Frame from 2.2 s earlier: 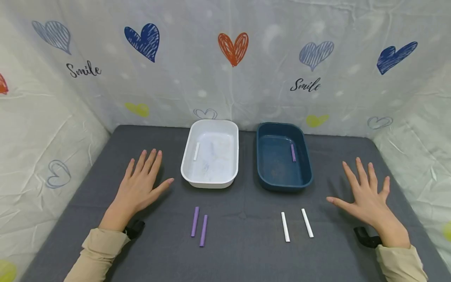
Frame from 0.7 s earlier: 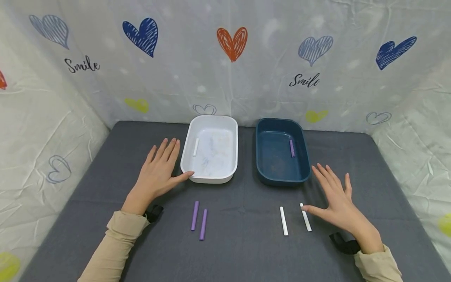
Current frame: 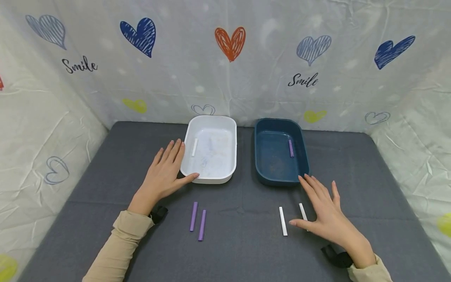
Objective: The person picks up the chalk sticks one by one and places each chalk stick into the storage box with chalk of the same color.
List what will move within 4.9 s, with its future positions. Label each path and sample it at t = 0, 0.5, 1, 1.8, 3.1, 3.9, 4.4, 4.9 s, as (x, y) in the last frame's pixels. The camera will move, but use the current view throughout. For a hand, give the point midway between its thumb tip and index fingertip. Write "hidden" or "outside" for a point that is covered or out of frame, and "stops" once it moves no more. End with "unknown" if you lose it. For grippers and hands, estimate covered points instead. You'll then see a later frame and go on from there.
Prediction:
white chalk stick: (283, 221) (283, 221) (283, 221) (283, 222) (267, 203) (254, 182) (244, 169) (238, 156)
right hand: (279, 196) (271, 207) (266, 217) (264, 217) (250, 200) (238, 180) (228, 168) (222, 155)

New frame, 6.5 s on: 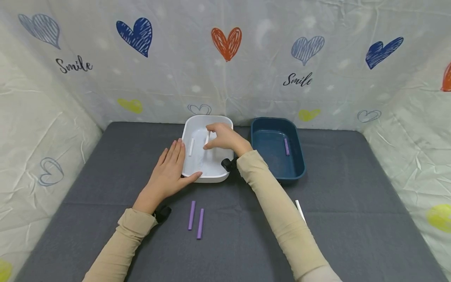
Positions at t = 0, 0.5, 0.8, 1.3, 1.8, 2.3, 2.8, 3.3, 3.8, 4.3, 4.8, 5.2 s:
white chalk stick: (207, 139) (208, 142) (206, 144) (207, 147) stops
right hand: (193, 138) (193, 141) (192, 144) (192, 147) (192, 148) (192, 147) (190, 146) (189, 138) (192, 133) (197, 133) (211, 137) (228, 141)

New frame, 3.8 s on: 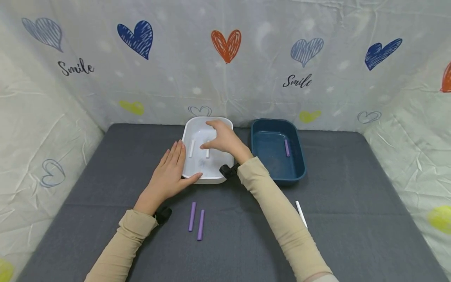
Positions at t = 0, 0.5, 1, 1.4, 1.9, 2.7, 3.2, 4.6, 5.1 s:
right hand: (192, 135) (197, 134) (212, 138) (228, 142) (254, 150) (294, 181) (295, 195) (282, 210) (283, 208)

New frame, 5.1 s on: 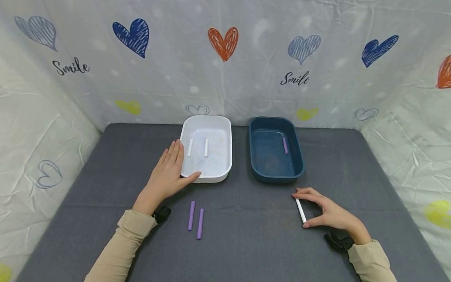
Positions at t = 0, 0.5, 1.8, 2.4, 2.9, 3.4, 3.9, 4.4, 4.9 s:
white chalk stick: (301, 211) (297, 210) (276, 208) (269, 207) (264, 205) (260, 199) (253, 189) (245, 177) (236, 162)
right hand: (282, 206) (277, 205) (259, 203) (252, 204) (248, 202) (243, 197) (237, 187) (230, 175) (221, 160)

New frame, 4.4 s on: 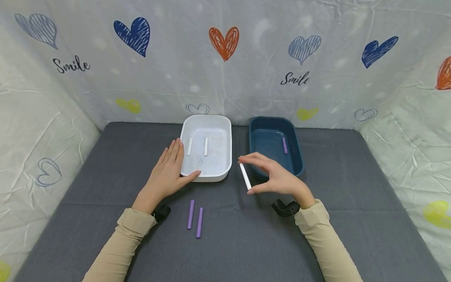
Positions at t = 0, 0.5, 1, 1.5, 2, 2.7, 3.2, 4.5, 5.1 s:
white chalk stick: (245, 176) (236, 161) (230, 151) (226, 145) (224, 143) hidden hidden hidden hidden
right hand: (230, 174) (221, 159) (215, 149) (210, 144) (209, 144) (207, 140) (207, 142) (211, 149) (211, 149)

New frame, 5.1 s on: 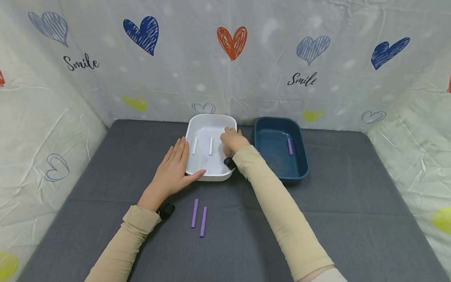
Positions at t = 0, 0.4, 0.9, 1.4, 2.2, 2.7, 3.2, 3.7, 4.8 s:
right hand: (216, 148) (207, 143) (207, 135) (209, 134) (227, 138) (243, 142) (263, 147) (277, 155) (280, 166)

